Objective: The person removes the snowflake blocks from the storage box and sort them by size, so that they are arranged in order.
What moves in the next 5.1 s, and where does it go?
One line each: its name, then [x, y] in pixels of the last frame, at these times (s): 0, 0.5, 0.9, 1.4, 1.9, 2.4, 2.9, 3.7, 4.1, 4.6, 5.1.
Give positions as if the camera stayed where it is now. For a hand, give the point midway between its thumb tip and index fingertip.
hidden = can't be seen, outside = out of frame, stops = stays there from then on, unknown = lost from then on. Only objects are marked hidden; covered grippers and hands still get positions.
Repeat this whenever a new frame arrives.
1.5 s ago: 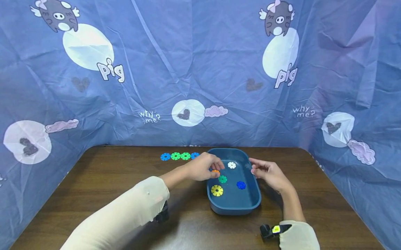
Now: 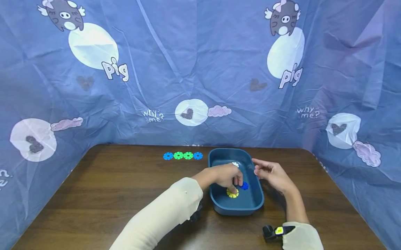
yellow snowflake block: [232, 193] [234, 192] [235, 191] [235, 191] [239, 182] [227, 160] [201, 150] [163, 152] [157, 155] stops
left hand: [235, 187] [233, 190] [233, 189] [234, 188] [235, 176] [222, 156] [197, 146] [161, 149] [156, 152] stops

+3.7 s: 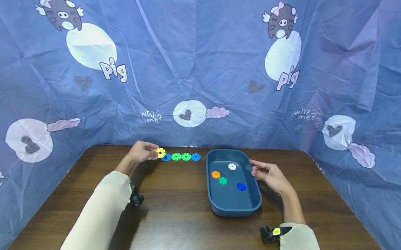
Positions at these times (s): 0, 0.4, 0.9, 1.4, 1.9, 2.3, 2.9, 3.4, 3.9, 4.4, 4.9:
left hand: [159, 150] [154, 153] [154, 153] [155, 154] [154, 153] [155, 148] [190, 146] [223, 162] [237, 178] [238, 183] [239, 184]

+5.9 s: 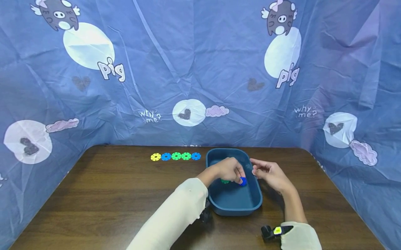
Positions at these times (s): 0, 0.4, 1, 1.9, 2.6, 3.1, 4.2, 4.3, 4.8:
dark blue snowflake block: [242, 182] [232, 168] [185, 146] [143, 156] [146, 157] stops
left hand: [238, 177] [227, 163] [182, 144] [142, 152] [145, 153] [151, 148] [212, 157] [215, 159] [228, 169]

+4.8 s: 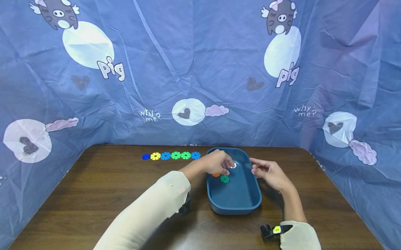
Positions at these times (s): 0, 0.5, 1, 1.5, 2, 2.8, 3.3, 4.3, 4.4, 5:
teal green snowflake block: [225, 179] [224, 179] [227, 179] [230, 179] [233, 176] [206, 158] [174, 148] [136, 155] stops
left hand: [228, 168] [229, 172] [227, 177] [229, 177] [232, 171] [205, 153] [173, 144] [136, 152] stops

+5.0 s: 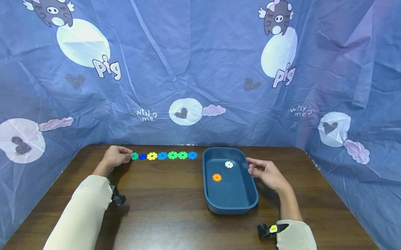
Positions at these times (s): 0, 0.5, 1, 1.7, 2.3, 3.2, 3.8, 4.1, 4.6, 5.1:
orange snowflake block: [217, 177] [217, 177] [217, 177] [217, 177] [217, 177] [218, 178] [221, 179] [228, 181] [229, 180] [231, 177]
left hand: [134, 153] [133, 153] [145, 144] [187, 148] [212, 162] [220, 175] [220, 177] [226, 179] [227, 180] [229, 174]

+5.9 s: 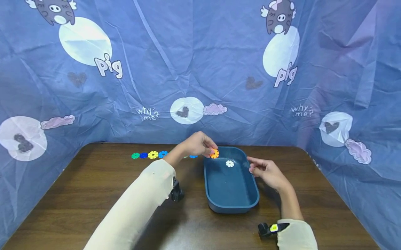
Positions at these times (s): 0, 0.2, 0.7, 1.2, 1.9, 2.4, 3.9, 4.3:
orange snowflake block: [214, 153] [205, 150] [171, 145] [138, 146] [126, 155] stops
left hand: [212, 150] [203, 147] [170, 142] [138, 143] [126, 151] [127, 151] [176, 136] [203, 141]

